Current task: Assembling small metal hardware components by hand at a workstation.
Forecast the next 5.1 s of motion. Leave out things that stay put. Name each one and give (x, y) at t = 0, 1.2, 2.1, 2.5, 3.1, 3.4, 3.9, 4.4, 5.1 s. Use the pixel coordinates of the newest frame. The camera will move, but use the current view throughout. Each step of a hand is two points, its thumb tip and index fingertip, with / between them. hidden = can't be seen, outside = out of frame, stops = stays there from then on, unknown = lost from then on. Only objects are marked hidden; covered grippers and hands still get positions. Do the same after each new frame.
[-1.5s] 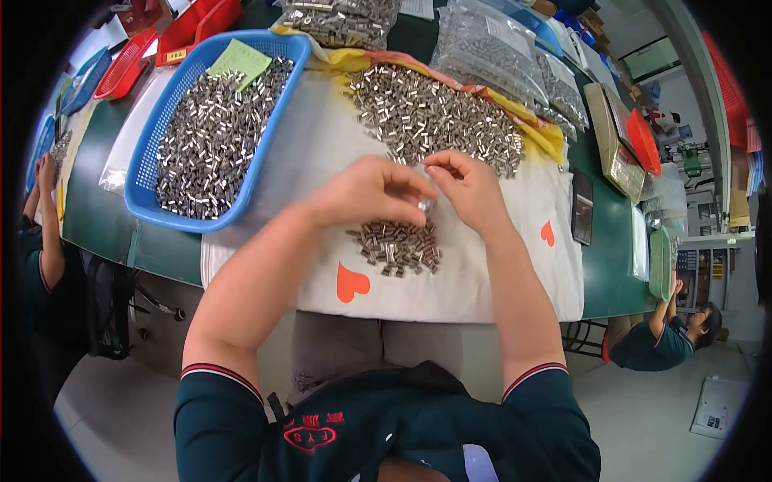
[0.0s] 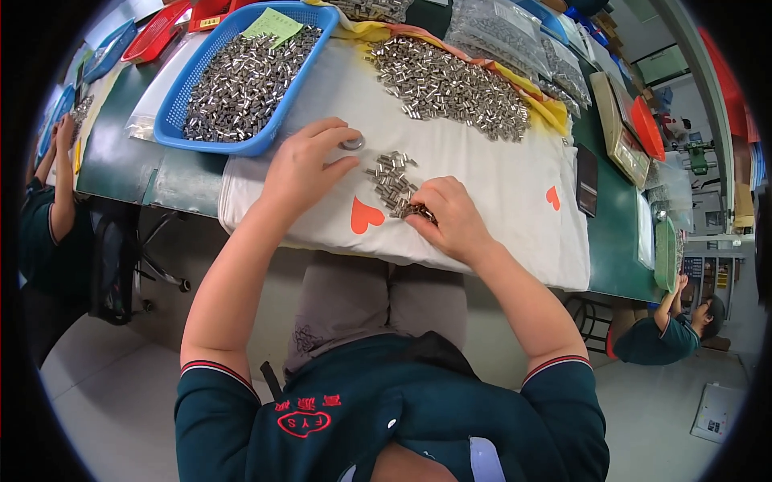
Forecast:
handful of small metal sleeves: (393, 183) (393, 183) (393, 183) (380, 179) (395, 210) (391, 204) (386, 240) (382, 272) (389, 272)
handful of small metal sleeves: (422, 212) (438, 212) stops
left hand: (353, 162)/(354, 138) (351, 194)/(351, 173) (335, 207)/(335, 191) (383, 279)/(395, 279) (382, 257)/(394, 263) (388, 247)/(411, 257) (385, 232)/(413, 240) (384, 242)/(409, 253) (392, 239)/(420, 250)
right hand: (413, 221)/(419, 201) (433, 157)/(437, 167) (327, 46)/(325, 48) (374, 177)/(382, 157) (405, 202)/(403, 190) (382, 202)/(389, 183) (375, 226)/(377, 219) (369, 284)/(362, 274) (426, 268)/(425, 254)

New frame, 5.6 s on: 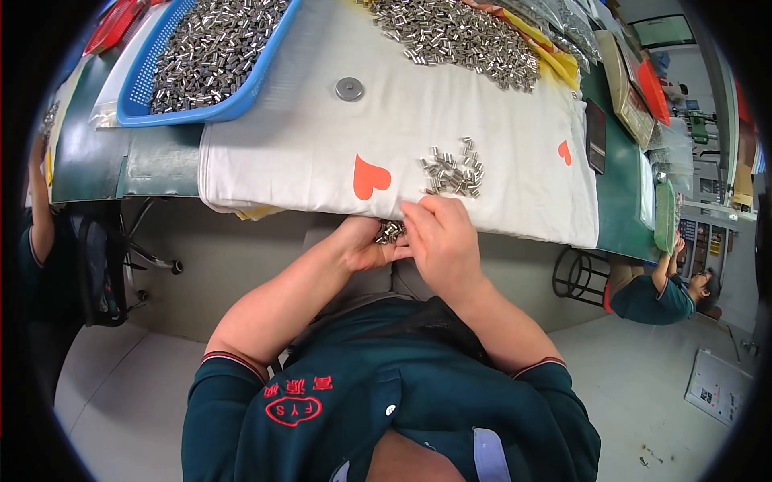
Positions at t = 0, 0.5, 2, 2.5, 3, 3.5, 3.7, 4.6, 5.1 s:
handful of small metal sleeves: (388, 233) (379, 266) hidden hidden hidden hidden hidden hidden hidden
handful of small metal sleeves: (454, 170) (454, 170) (438, 172) (432, 173) (425, 172) hidden hidden (424, 229) (412, 250)
left hand: (394, 195)/(418, 202) (378, 229)/(389, 239) (430, 244)/(440, 254) (440, 202)/(461, 211) (436, 207)/(458, 216) (425, 205)/(444, 211) (420, 206)/(438, 212) (428, 202)/(450, 209) (415, 224)/(430, 229)
right hand: (411, 226)/(408, 207) (450, 239)/(447, 227) (463, 165)/(461, 149) (460, 200)/(462, 184) (445, 255)/(441, 241) (412, 180)/(419, 159) (404, 188)/(409, 168) (451, 233)/(451, 211) (464, 258)/(461, 242)

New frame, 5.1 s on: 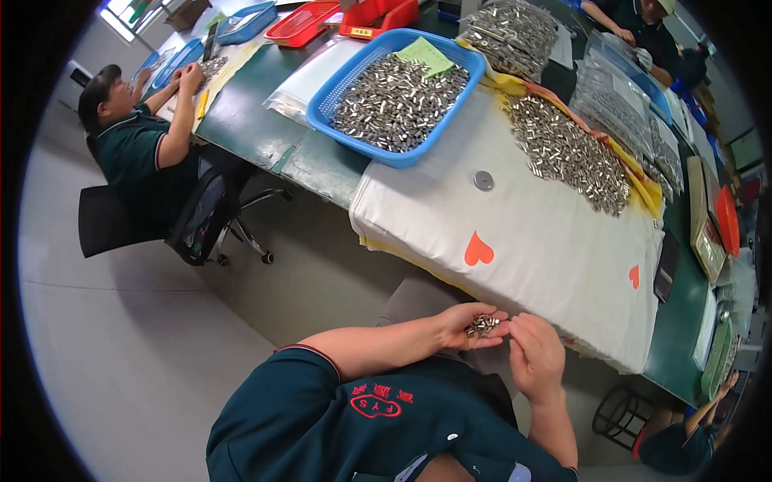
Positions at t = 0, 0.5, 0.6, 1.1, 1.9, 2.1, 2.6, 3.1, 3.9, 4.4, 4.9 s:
round steel ring gauge: (484, 181) (484, 181) (484, 181) (484, 181) (484, 181) (484, 181) hidden hidden (529, 155) (531, 164) (534, 176)
handful of small metal sleeves: (482, 325) (408, 253) (398, 188) hidden hidden hidden hidden hidden hidden hidden hidden
left hand: (492, 305)/(503, 314) (411, 217)/(425, 227) (398, 148)/(413, 156) (390, 108)/(388, 104) (412, 122)/(413, 116) (459, 156)/(465, 149) (487, 193)/(482, 190) (526, 166)/(534, 158) (517, 164)/(529, 151) (518, 176)/(529, 162) (525, 192)/(531, 176)
right hand: (521, 336)/(523, 321) (510, 246)/(508, 238) (510, 235)/(506, 229) (546, 189)/(543, 182) (569, 186)/(566, 180) (567, 187)/(564, 181) (561, 182)/(559, 176) (563, 186)/(561, 181) (545, 188)/(544, 183) (546, 192)/(546, 187) (541, 189)/(540, 182)

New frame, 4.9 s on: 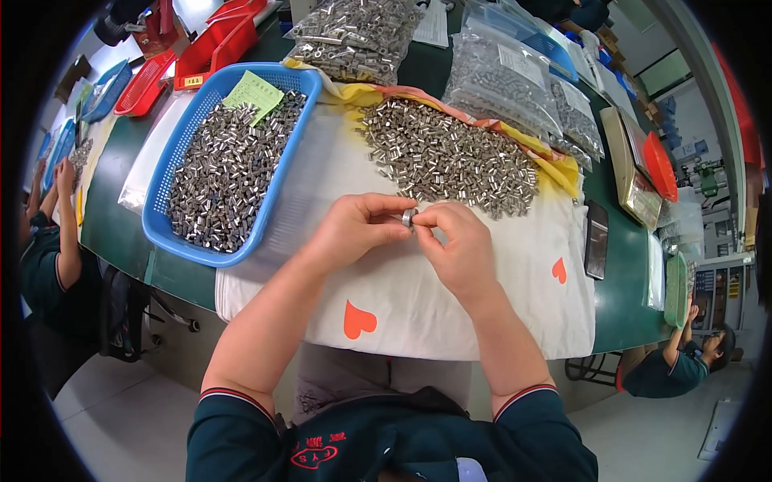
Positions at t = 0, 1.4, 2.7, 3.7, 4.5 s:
round steel ring gauge: (409, 219) (408, 218) (405, 212) (421, 255) (407, 215)
small metal sleeve: (415, 221) (410, 268) stops
small metal sleeve: hidden (414, 219) (396, 269) stops
left hand: (405, 231)/(410, 206) (404, 228)/(410, 203) (405, 227)/(409, 203) (412, 266)/(425, 239) (405, 228)/(409, 203)
right hand: (423, 225)/(421, 218) (423, 224)/(420, 216) (428, 214)/(424, 208) (416, 207)/(418, 204) (423, 223)/(422, 214)

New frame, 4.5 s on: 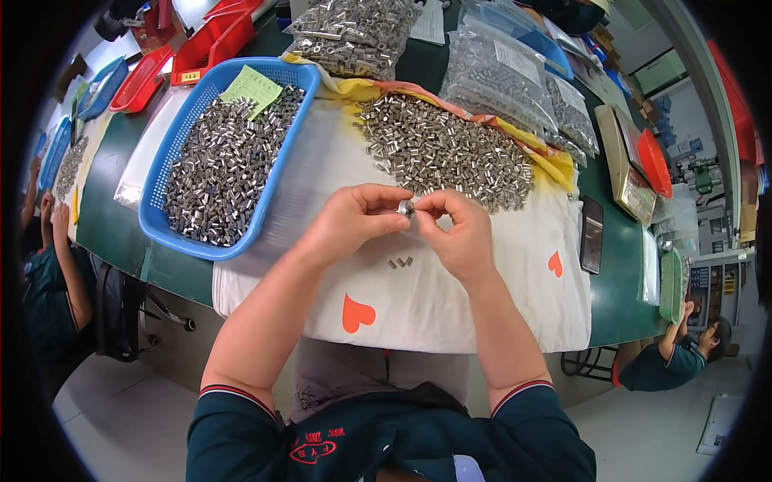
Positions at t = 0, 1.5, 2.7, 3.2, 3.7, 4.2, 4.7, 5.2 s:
round steel ring gauge: (405, 208) (409, 216) (408, 214) (415, 241) (415, 237) (409, 212) (402, 203) (418, 246)
small metal sleeve: hidden hidden (414, 215) (386, 254) (357, 293) stops
left hand: (403, 222)/(406, 197) (405, 227)/(408, 204) (407, 227)/(409, 203) (410, 256)/(418, 229) (412, 255)/(421, 231) (407, 225)/(412, 201) (404, 215)/(407, 193) (415, 265)/(423, 238)
right hand: (421, 217)/(420, 207) (434, 205)/(421, 191) (421, 223)/(422, 215) (422, 200)/(420, 192) (412, 202)/(411, 196) (423, 221)/(424, 214) (421, 217)/(416, 207) (409, 197)/(404, 192)

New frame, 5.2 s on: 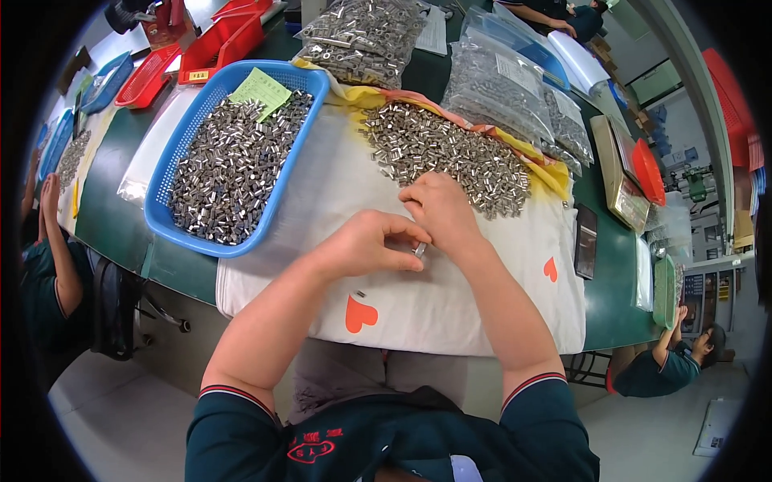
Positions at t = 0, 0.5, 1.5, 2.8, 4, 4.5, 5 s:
round steel ring gauge: (420, 249) (411, 215) (411, 221) (414, 221) (413, 213) (413, 215) (421, 251)
left hand: (416, 267)/(424, 241) (409, 229)/(415, 207) (410, 229)/(416, 209) (412, 232)/(418, 209) (407, 224)/(413, 202) (413, 229)/(415, 207) (419, 268)/(426, 243)
right hand: (410, 202)/(406, 197) (426, 208)/(430, 205) (424, 225)/(423, 219) (427, 229)/(425, 222) (427, 222)/(427, 216) (427, 224)/(429, 219) (419, 198)/(421, 188)

